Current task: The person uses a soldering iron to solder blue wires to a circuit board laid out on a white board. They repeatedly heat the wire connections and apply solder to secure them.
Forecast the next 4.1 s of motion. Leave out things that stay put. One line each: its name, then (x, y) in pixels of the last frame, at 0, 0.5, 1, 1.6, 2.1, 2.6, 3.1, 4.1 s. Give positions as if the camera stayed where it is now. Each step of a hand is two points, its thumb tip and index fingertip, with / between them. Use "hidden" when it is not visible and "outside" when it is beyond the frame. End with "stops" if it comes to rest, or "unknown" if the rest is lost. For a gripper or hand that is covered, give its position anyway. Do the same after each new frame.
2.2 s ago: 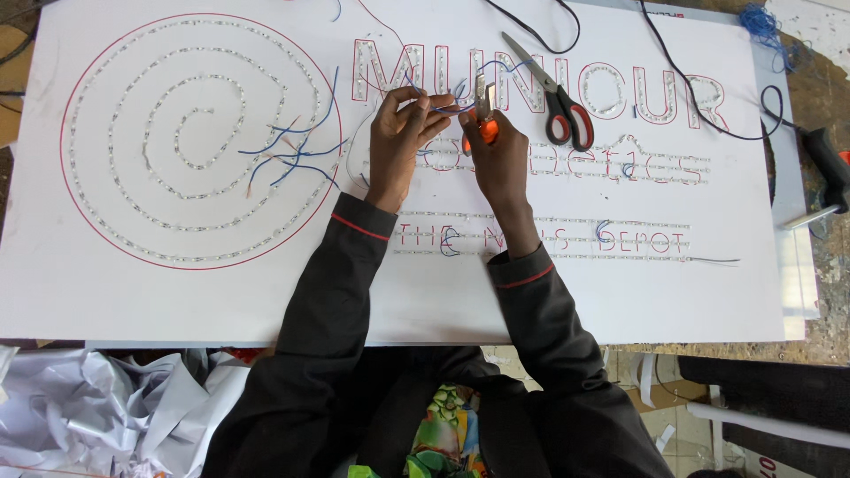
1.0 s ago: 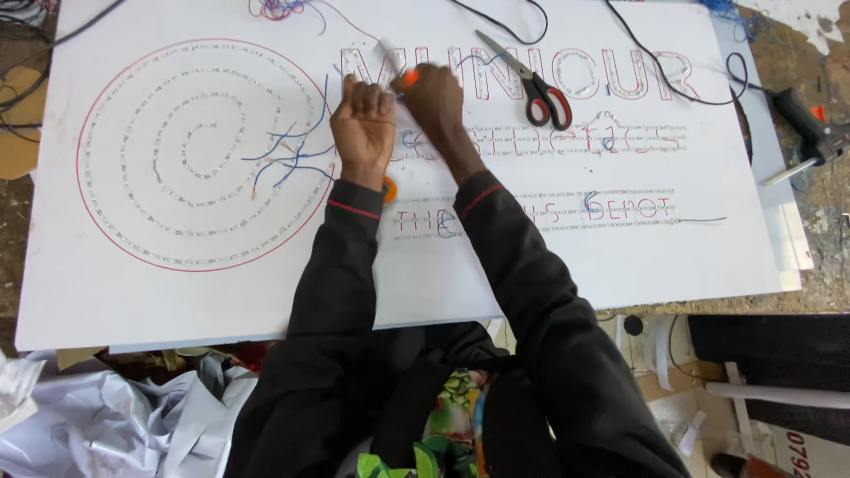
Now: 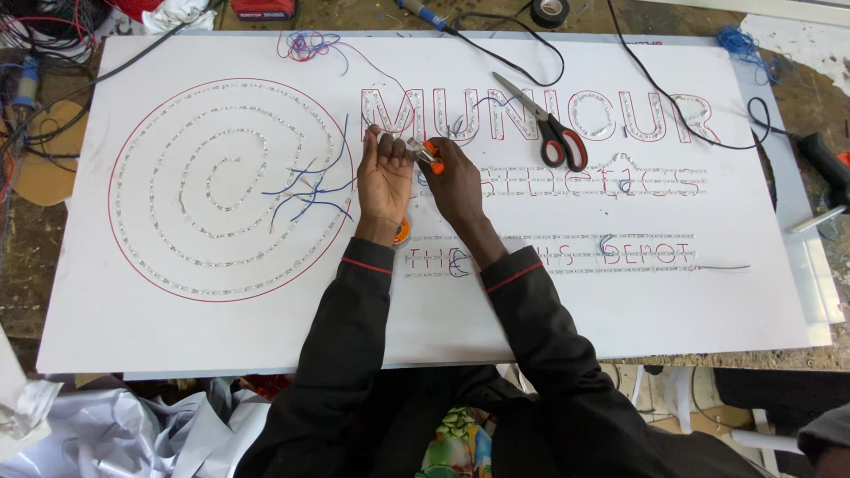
orange-handled pliers: (430, 158) (430, 158) (429, 159) (438, 136) (488, 139) (486, 144) (486, 144) (466, 151)
short blue wire piece: (398, 141) (399, 143) (397, 141) (398, 137) (391, 117) (403, 125) (406, 130) (422, 133)
left hand: (368, 133)/(375, 127) (371, 136)/(379, 131) (369, 136)/(376, 131) (388, 144)/(393, 145) (363, 111)/(370, 109) (385, 126)/(395, 121) (393, 131)/(403, 127) (404, 133)/(411, 131)
right hand: (419, 160)/(428, 144) (422, 161)/(427, 148) (420, 159)/(427, 156) (433, 131)/(452, 138) (463, 134)/(472, 146) (463, 137)/(467, 144) (463, 137)/(466, 141) (448, 145)/(454, 140)

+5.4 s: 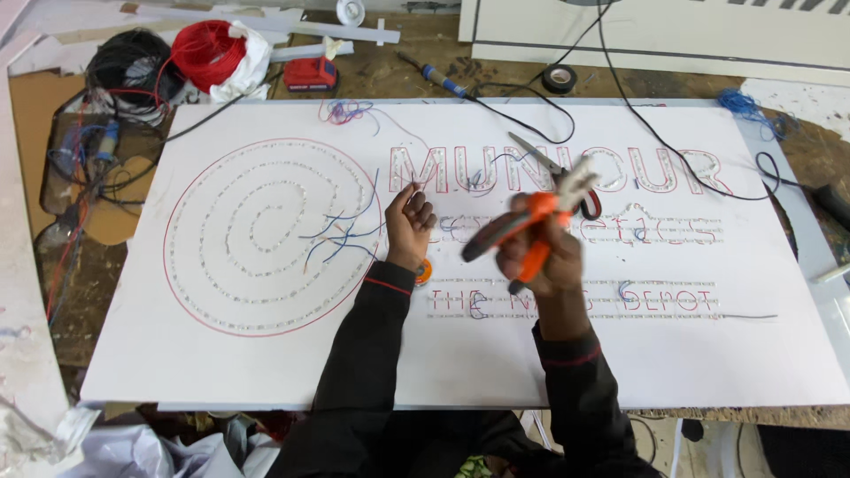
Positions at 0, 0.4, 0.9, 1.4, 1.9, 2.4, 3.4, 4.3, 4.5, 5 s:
orange-handled pliers: (545, 219) (607, 236) (478, 190) (477, 194) (494, 201) (495, 201) (487, 185) (475, 193) (477, 200) (475, 202)
short blue wire piece: (425, 183) (417, 175) (437, 179) (453, 184) (464, 188) (463, 195) (420, 173) (402, 165) (418, 171) (441, 196)
left hand: (415, 184)/(420, 187) (406, 176)/(413, 178) (427, 178)/(437, 182) (446, 184)/(457, 188) (452, 194)/(459, 198) (459, 202)/(467, 205) (414, 177)/(422, 179) (404, 172)/(406, 164) (408, 172)/(411, 165) (418, 172)/(422, 167)
right hand: (546, 213)/(513, 201) (629, 230)/(616, 237) (471, 195)/(480, 180) (467, 193)/(476, 179) (471, 186)/(482, 184) (467, 190)/(474, 192) (482, 185)/(475, 183) (462, 192)/(459, 190) (454, 199)/(461, 201) (453, 200)/(454, 198)

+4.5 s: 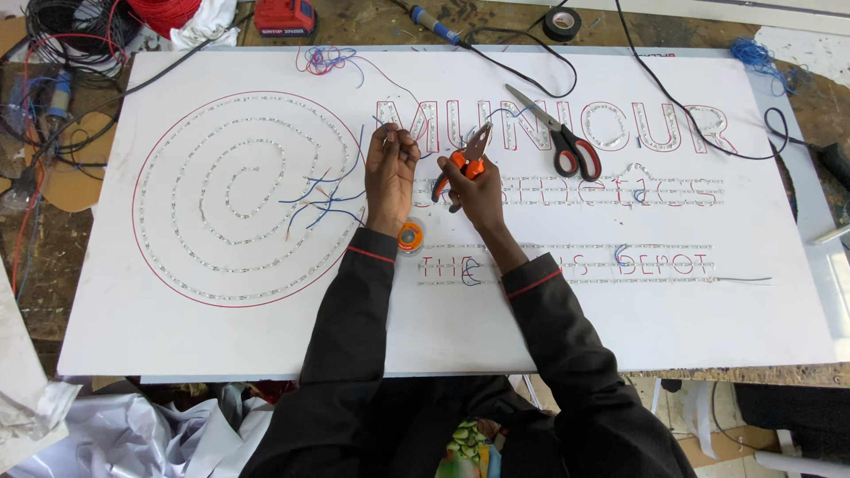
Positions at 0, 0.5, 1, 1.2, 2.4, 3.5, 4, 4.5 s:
orange-handled pliers: (466, 163) (464, 166) (470, 166) (467, 168) (459, 173) (452, 176) (465, 152) (461, 158)
short blue wire piece: (401, 133) (427, 160) (433, 157) (430, 155) (433, 158) (421, 165) (417, 137) (423, 143)
left hand: (391, 134)/(393, 126) (402, 134)/(406, 128) (406, 137)/(408, 126) (402, 137)/(404, 127) (414, 141)/(414, 134) (402, 142)/(404, 136) (407, 147)/(417, 145) (409, 146)/(424, 148)
right hand: (441, 163)/(449, 165) (440, 164)/(441, 162) (449, 162)/(453, 160) (446, 164)/(449, 162) (436, 169)/(441, 167) (428, 173)/(433, 176) (456, 160)/(450, 160) (448, 170)/(446, 162)

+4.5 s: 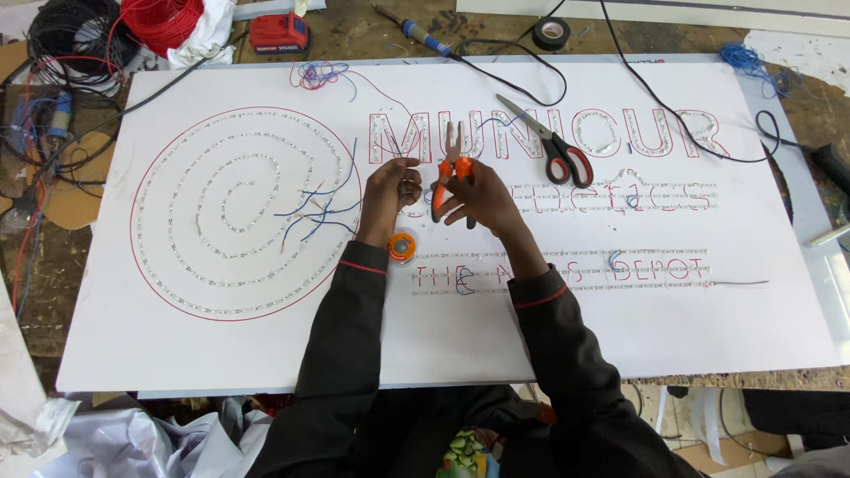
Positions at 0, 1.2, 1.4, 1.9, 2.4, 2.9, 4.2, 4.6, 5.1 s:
orange-handled pliers: (453, 169) (445, 162) (447, 159) (441, 165) (433, 171) (443, 165) (425, 180) (489, 93) (464, 158)
short blue wire piece: (416, 154) (413, 160) (405, 158) (408, 158) (417, 166) (419, 165) (398, 157) (410, 170) (404, 143)
left hand: (402, 158)/(417, 159) (408, 155)/(427, 162) (403, 155)/(422, 164) (407, 155)/(424, 167) (419, 167)/(417, 183) (413, 167)/(410, 155) (377, 159)/(392, 162) (399, 177)/(403, 180) (389, 145)/(401, 141)
right hand: (440, 181)/(438, 172) (436, 175)/(442, 162) (439, 174)/(443, 161) (441, 176)/(443, 154) (432, 180)/(435, 164) (439, 173)/(447, 166) (418, 187)/(432, 187) (463, 119)/(484, 123) (440, 171)/(454, 175)

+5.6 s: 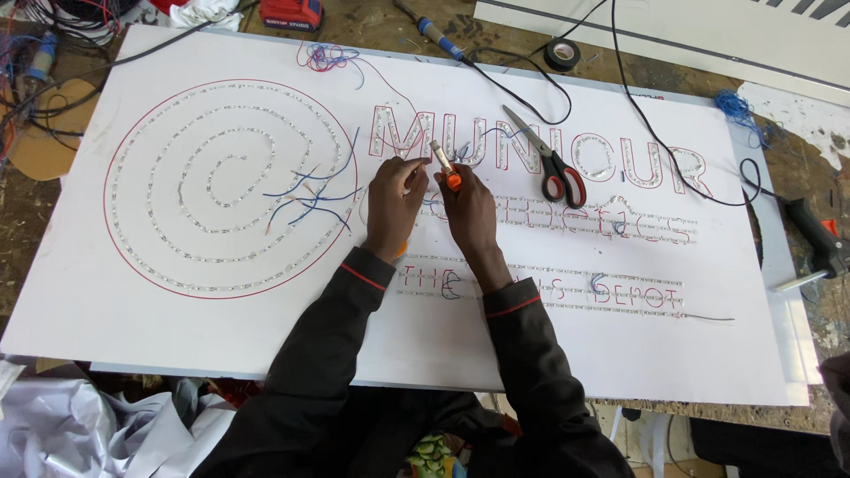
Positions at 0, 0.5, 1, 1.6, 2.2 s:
orange-handled pliers: (449, 174) (446, 178) (443, 182) (517, 110) (490, 173)
short blue wire piece: (428, 161) (428, 165) (427, 166) (436, 168) (408, 164)
left hand: (425, 168)/(430, 162) (431, 175)/(432, 171) (430, 179)/(431, 175) (427, 183)/(434, 187) (400, 161)/(413, 170)
right hand: (438, 177)/(449, 172) (437, 180)/(447, 167) (436, 183)/(447, 183) (480, 119)/(499, 131) (465, 159)/(479, 170)

